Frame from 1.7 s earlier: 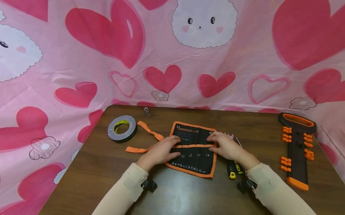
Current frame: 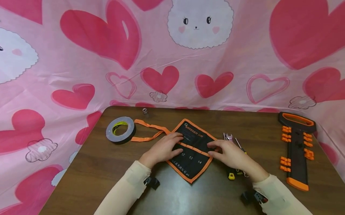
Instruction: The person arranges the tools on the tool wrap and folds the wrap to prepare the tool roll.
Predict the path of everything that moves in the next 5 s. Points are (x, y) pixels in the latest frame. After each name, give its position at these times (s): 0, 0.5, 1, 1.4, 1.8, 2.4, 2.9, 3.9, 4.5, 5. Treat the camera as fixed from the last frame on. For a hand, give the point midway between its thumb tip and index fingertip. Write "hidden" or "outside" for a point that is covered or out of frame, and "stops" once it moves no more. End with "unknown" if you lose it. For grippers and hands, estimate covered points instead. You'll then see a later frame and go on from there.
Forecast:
left hand: (183, 146) (179, 152) (179, 157) (178, 156) (177, 155) (175, 152) (174, 150) (176, 147) (177, 151) unknown
right hand: (208, 151) (205, 140) (202, 141) (203, 142) (205, 144) (207, 149) (208, 153) (208, 150) (206, 150) (207, 152)

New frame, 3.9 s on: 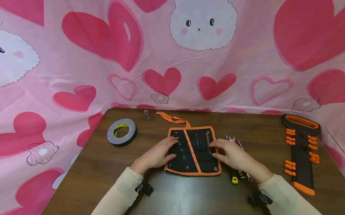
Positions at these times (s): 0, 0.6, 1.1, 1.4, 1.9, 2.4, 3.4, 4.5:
right hand: (210, 152) (209, 153) (210, 155) (210, 155) (209, 154) (214, 150) (234, 155) (236, 169)

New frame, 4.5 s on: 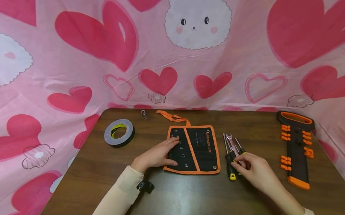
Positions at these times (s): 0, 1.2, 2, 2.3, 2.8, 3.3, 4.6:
black and yellow flathead screwdriver: (229, 159) (226, 159) (224, 158) (226, 157) (229, 153) (227, 152) (225, 158)
right hand: (234, 166) (227, 168) (227, 167) (229, 165) (234, 161) (234, 159) (234, 154)

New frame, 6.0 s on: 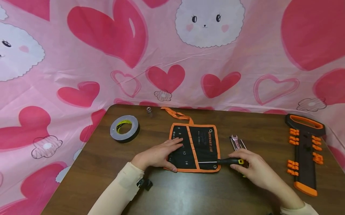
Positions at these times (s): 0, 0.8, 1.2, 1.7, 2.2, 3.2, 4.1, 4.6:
black and yellow flathead screwdriver: (222, 162) (216, 162) (215, 162) (212, 162) (209, 161) (205, 161) stops
right hand: (230, 163) (225, 165) (222, 165) (219, 164) (217, 163) (212, 162) stops

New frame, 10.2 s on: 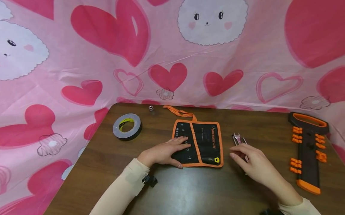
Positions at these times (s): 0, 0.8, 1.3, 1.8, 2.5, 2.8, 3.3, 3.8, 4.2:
black and yellow Phillips screwdriver: (234, 141) (234, 141) (234, 141) (243, 159) (239, 156) (237, 155) (238, 153) (237, 149) (235, 147)
right hand: (231, 154) (245, 160) (244, 165) (243, 165) (242, 165) (242, 164) (244, 162) (245, 160) (243, 156)

